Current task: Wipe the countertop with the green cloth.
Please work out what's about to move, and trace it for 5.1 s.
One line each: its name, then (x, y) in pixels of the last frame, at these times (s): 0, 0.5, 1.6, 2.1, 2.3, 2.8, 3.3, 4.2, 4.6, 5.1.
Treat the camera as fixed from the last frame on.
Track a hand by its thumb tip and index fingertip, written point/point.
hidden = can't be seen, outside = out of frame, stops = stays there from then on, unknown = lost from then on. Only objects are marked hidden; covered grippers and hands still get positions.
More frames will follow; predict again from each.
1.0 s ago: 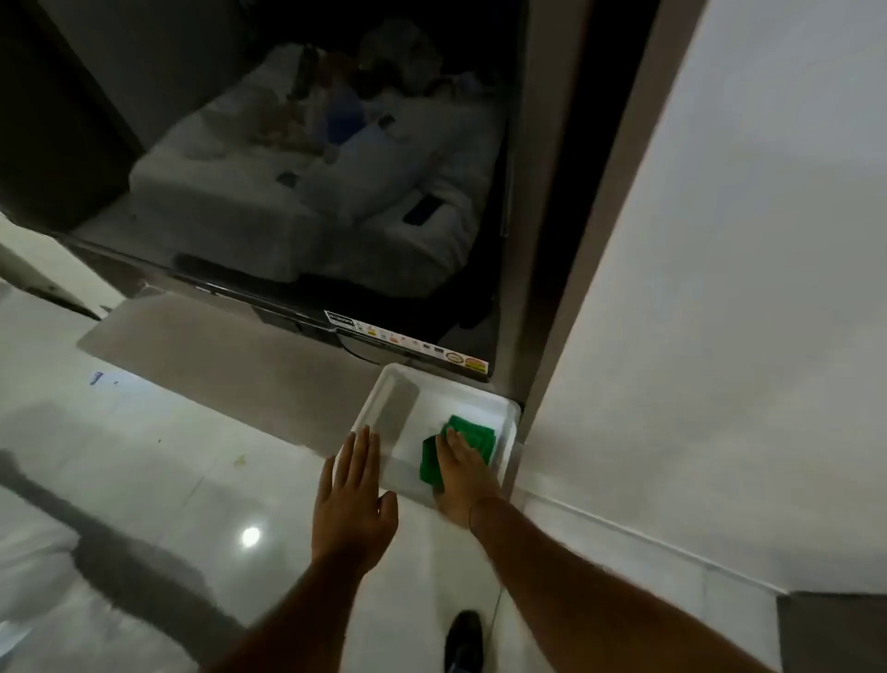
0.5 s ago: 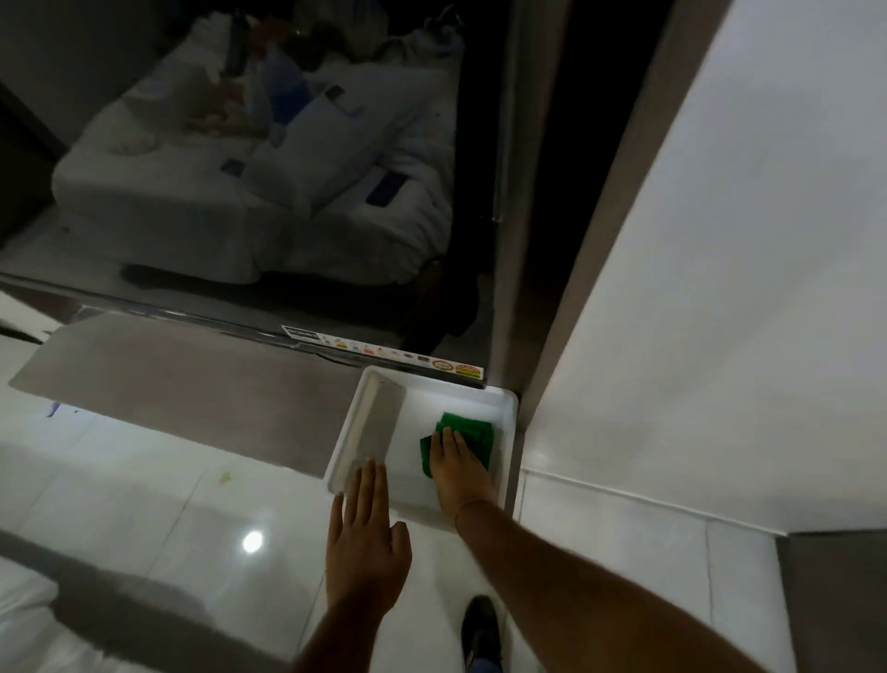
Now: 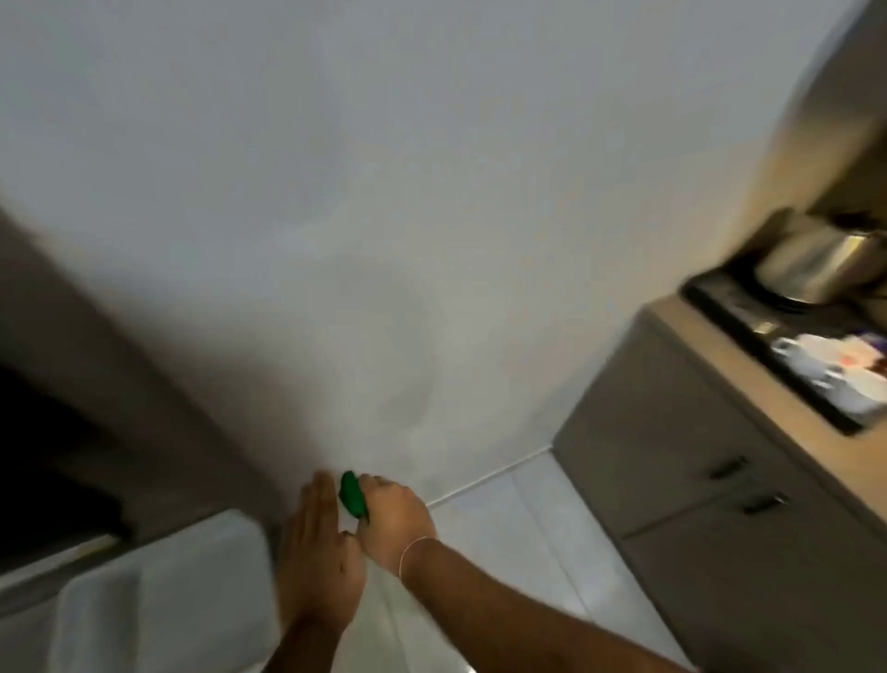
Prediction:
green cloth: (353, 495) outside outside outside outside outside outside outside outside outside
left hand: (343, 543)/(325, 486) (839, 469)/(852, 420) (862, 533)/(877, 448) (858, 512)/(860, 435) (845, 516)/(860, 437) (848, 522)/(860, 436) (843, 521)/(861, 435) (838, 521)/(856, 438) (839, 522)/(856, 437) (858, 493)/(858, 423)
right hand: (366, 521)/(364, 501) outside outside outside outside outside outside outside outside outside

